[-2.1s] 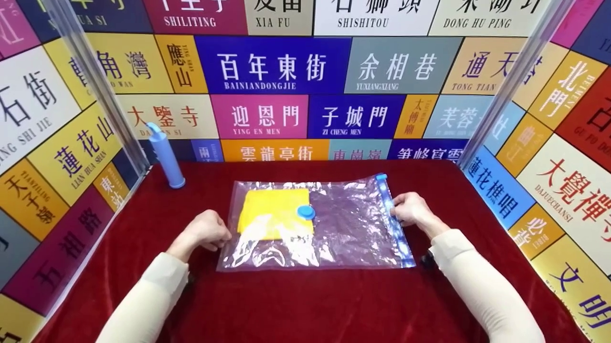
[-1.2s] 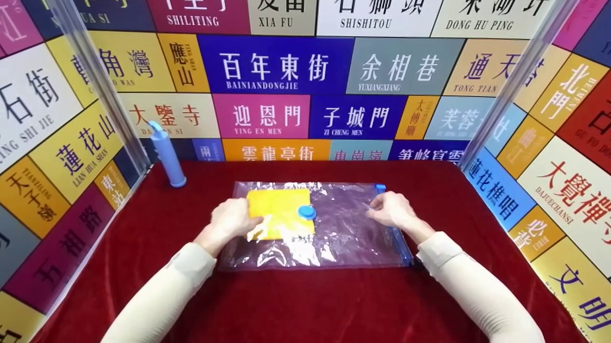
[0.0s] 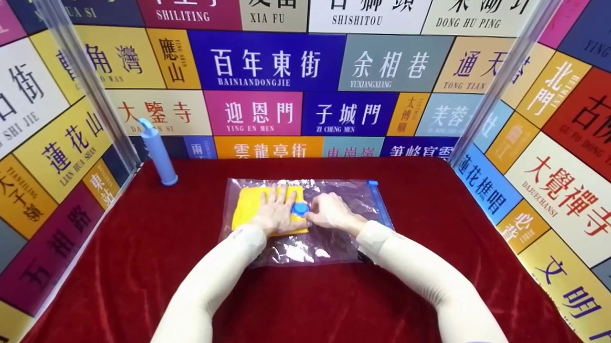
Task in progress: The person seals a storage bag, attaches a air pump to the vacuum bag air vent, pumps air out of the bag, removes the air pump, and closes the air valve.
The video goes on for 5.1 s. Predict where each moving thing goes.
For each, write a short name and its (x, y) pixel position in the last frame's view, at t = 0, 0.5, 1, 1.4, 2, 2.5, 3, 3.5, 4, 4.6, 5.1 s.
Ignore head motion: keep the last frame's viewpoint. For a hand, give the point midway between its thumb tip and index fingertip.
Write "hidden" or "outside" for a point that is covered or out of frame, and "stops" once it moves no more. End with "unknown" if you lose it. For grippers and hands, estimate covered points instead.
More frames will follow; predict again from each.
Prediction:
right hand: (315, 210) (308, 209) (306, 207) (306, 206) (307, 210) (304, 202) stops

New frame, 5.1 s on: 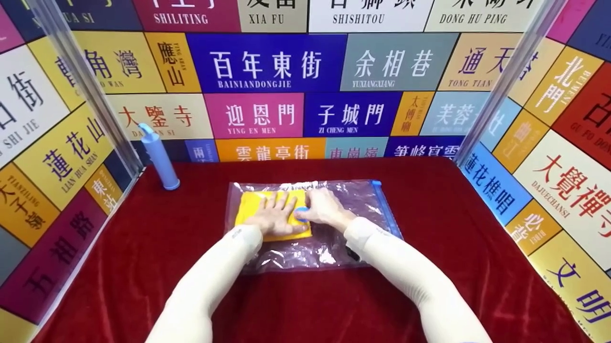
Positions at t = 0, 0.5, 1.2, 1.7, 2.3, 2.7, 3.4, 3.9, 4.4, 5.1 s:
round blue valve cap: (303, 212) (301, 213) (303, 212) (302, 212) (302, 212) (302, 212) (313, 206) (343, 198) (365, 197) (402, 200)
right hand: (307, 205) (308, 208) (301, 208) (307, 207) (308, 207) (307, 207) (316, 202) (347, 194) (369, 192) (407, 196)

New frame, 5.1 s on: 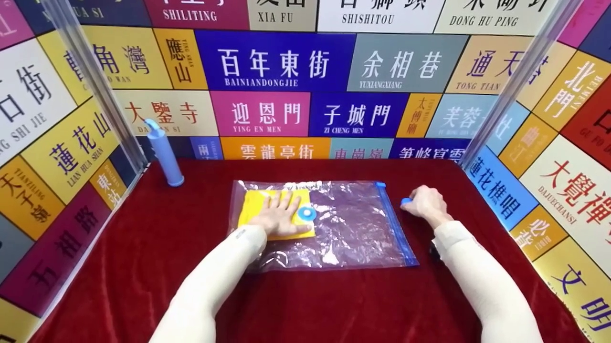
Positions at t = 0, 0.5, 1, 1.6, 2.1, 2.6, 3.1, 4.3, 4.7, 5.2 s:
right hand: (411, 198) (417, 200) (384, 188) (335, 208) unknown

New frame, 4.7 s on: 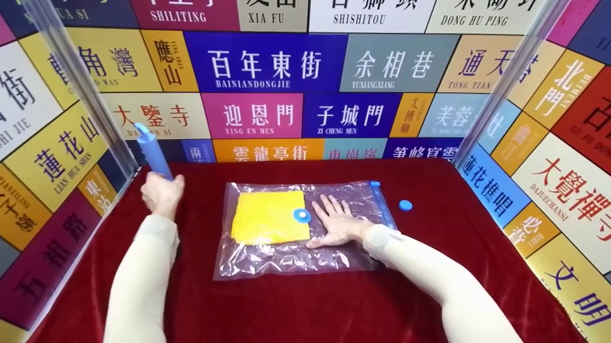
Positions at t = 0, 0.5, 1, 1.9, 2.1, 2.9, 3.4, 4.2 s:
blue hand air pump: (155, 156) (154, 156) (156, 157) (155, 159) (149, 154) (194, 140) (229, 146) (294, 174)
left hand: (178, 171) (158, 150) (154, 141) (155, 143) (150, 137) (199, 116) (239, 124) (310, 153)

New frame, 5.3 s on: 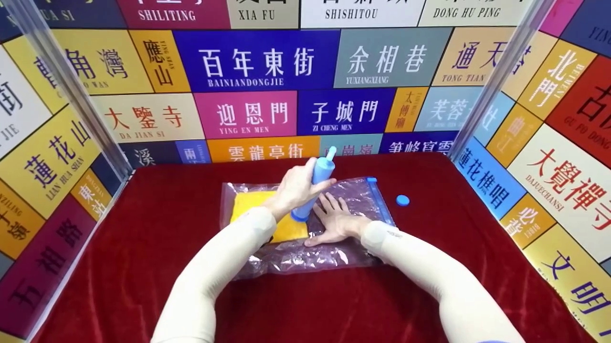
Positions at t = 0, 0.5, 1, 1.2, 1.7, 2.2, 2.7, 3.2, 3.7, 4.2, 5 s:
left hand: (334, 169) (330, 172) (324, 177) (323, 182) (322, 183) (319, 184) (314, 188) stops
right hand: (316, 218) (316, 218) (315, 217) (316, 217) (315, 189) (313, 164) (309, 165) stops

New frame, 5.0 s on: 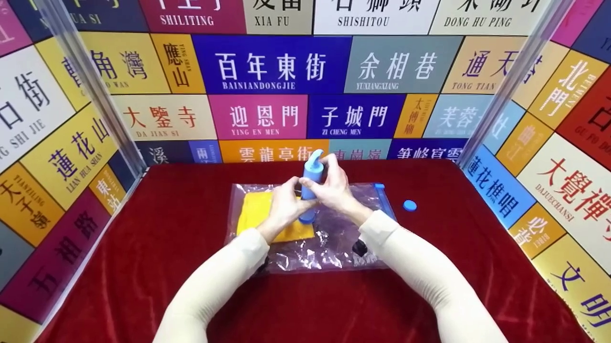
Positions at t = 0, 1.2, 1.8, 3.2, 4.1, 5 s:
left hand: (318, 188) (320, 192) (305, 200) unknown

